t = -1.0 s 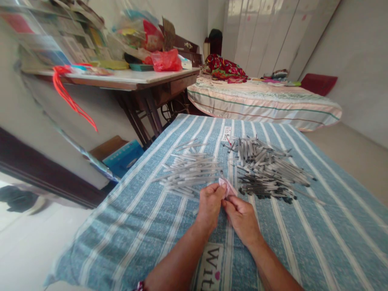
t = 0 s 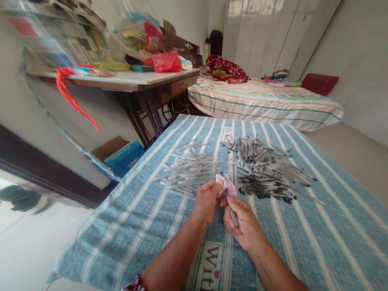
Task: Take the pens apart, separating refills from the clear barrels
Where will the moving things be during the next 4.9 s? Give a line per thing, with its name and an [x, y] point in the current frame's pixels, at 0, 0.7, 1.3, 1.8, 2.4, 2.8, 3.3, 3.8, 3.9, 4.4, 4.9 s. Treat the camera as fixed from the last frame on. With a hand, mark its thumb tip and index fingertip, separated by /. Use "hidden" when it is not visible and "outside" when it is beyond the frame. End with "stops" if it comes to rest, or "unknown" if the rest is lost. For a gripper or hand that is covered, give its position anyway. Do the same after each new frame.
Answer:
pale pink tissue: [226, 184] [220, 185] [228, 188] [228, 186] [211, 178] [214, 186] hidden hidden hidden hidden hidden
ink-stained clear pen barrel: [229, 203] [233, 198] [228, 201] [229, 204] [246, 193] [248, 194] [249, 194] [248, 185] [243, 186] [229, 176] [240, 194]
left hand: [227, 184]/[227, 191] [215, 183]/[218, 182] [228, 191]/[227, 190] [226, 184]/[224, 189] [204, 176]/[210, 173] [207, 181]/[210, 181] unknown
right hand: [232, 196]/[226, 207] [235, 197]/[228, 205] [224, 197]/[222, 205] [227, 197]/[227, 213] [246, 191]/[236, 197] [249, 189]/[238, 194] [248, 190]/[240, 191] [243, 183]/[243, 187] [239, 183]/[240, 189] [239, 188]/[239, 195] [254, 183]/[257, 198]

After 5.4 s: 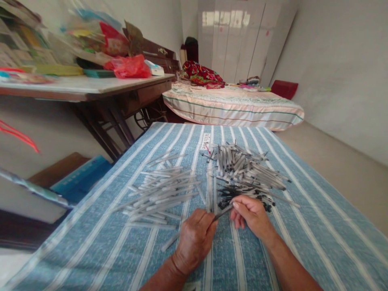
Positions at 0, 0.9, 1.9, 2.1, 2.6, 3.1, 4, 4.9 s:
ink-stained clear pen barrel: [221, 214] [221, 221] [219, 219] [220, 220] [221, 219] [215, 218] [207, 210] [161, 184]
black-tipped pen refill: hidden hidden hidden hidden hidden [238, 200] [243, 194] [250, 189]
left hand: [217, 223]/[218, 225] [216, 231]/[218, 233] [214, 229]/[215, 231] [215, 228]/[215, 231] [215, 228]/[216, 231] [214, 223]/[216, 224] [204, 217]/[205, 219] [159, 186]/[159, 184]
right hand: [234, 204]/[231, 209] [233, 210]/[234, 213] [232, 208]/[232, 212] [233, 210]/[231, 210] [234, 206]/[235, 213] [242, 200]/[241, 197] [254, 187]/[255, 196] [259, 185]/[256, 184]

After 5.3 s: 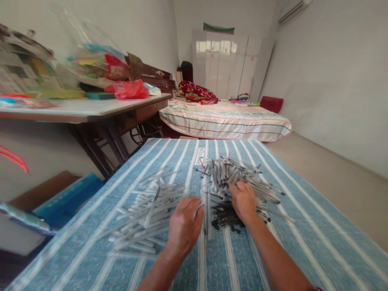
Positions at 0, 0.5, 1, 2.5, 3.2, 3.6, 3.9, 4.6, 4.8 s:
clear pen barrel: hidden [196, 208] [211, 209] [208, 215] [209, 217] [189, 202] [193, 204] [197, 207] [178, 197]
black-tipped pen refill: hidden hidden hidden hidden hidden [219, 196] [215, 196] [219, 196] [231, 197]
left hand: [201, 207]/[203, 203] [197, 207]/[202, 210] [202, 223]/[208, 224] [202, 222]/[199, 235] [203, 224]/[199, 236] [185, 209]/[186, 207] [190, 212]/[192, 210] [191, 213]/[192, 211] [174, 204]/[176, 201]
right hand: [234, 191]/[230, 190] [201, 229]/[194, 226] [222, 196]/[227, 211] [217, 209]/[218, 210] [220, 213]/[222, 212] [228, 210]/[228, 207] [221, 206]/[219, 204] [227, 196]/[231, 206] [239, 193]/[243, 201]

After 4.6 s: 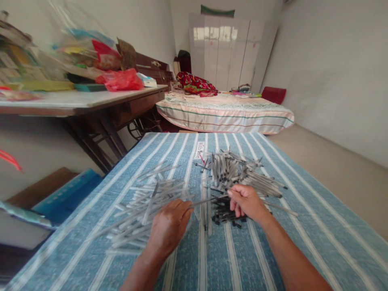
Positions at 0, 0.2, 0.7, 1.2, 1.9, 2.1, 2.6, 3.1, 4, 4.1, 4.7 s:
clear pen barrel: [197, 204] [177, 193] hidden hidden hidden hidden hidden hidden hidden hidden hidden
black-tipped pen refill: [219, 192] [232, 192] hidden hidden hidden hidden hidden hidden hidden hidden hidden
clear pen barrel: hidden hidden hidden [243, 189] [214, 203] [215, 204] [214, 205] [214, 206] stops
left hand: [190, 210]/[192, 207] [172, 201]/[174, 197] [166, 196]/[168, 192] [197, 210]/[200, 203] [201, 216]/[206, 210] [203, 218]/[207, 215] [202, 218]/[207, 215] [203, 218]/[206, 216] [202, 220]/[205, 227] [202, 220]/[204, 228] [199, 220]/[204, 224]
right hand: [228, 192]/[232, 202] [240, 189]/[244, 196] [235, 190]/[229, 186] [239, 186]/[235, 183] [228, 189]/[230, 201] [227, 194]/[229, 203] [227, 196]/[229, 204] [226, 197]/[227, 202] [226, 199]/[228, 203] [227, 201]/[227, 202] [229, 197]/[232, 200]

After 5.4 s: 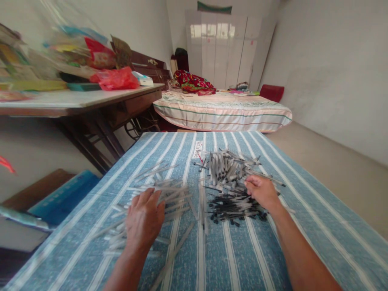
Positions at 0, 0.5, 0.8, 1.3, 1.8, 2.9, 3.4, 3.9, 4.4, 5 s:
clear pen barrel: hidden hidden hidden [191, 208] [207, 205] [208, 209] [208, 211] [209, 213] stops
left hand: [161, 201]/[160, 193] [186, 208]/[187, 204] [192, 210]/[193, 206] [194, 206]/[198, 212] [197, 222]/[203, 217] [198, 222]/[202, 228] [197, 222]/[197, 234] [199, 224]/[200, 235] [198, 224]/[200, 235] [199, 226]/[198, 242]
right hand: [244, 183]/[244, 187] [236, 184]/[233, 178] [237, 183]/[233, 181] [192, 231]/[187, 225] [218, 193]/[220, 204] [216, 203]/[217, 205] [215, 202]/[220, 209] [216, 207]/[218, 210] [216, 206]/[219, 212] [219, 208]/[223, 207]

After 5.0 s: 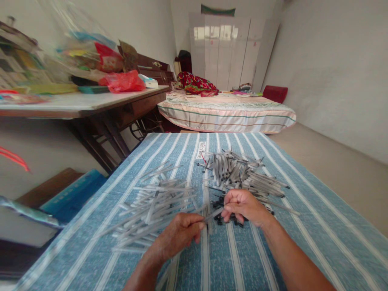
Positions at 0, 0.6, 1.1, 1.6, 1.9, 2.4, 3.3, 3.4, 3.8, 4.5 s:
clear pen barrel: [213, 214] [212, 212] [190, 204] [162, 194] hidden hidden hidden hidden hidden hidden
black-tipped pen refill: hidden hidden [227, 193] [239, 184] hidden hidden hidden hidden hidden hidden
left hand: [204, 225]/[202, 240] [202, 223]/[200, 238] [181, 212]/[181, 214] [164, 202]/[162, 196] [178, 205]/[176, 197] [194, 219]/[195, 209] [191, 238]/[196, 209] [186, 236]/[195, 211] [170, 227]/[190, 212] [161, 234]/[176, 219]
right hand: [224, 208]/[227, 207] [223, 204]/[222, 210] [241, 188]/[243, 193] [245, 184]/[244, 186] [242, 185]/[238, 179] [239, 186]/[238, 180] stops

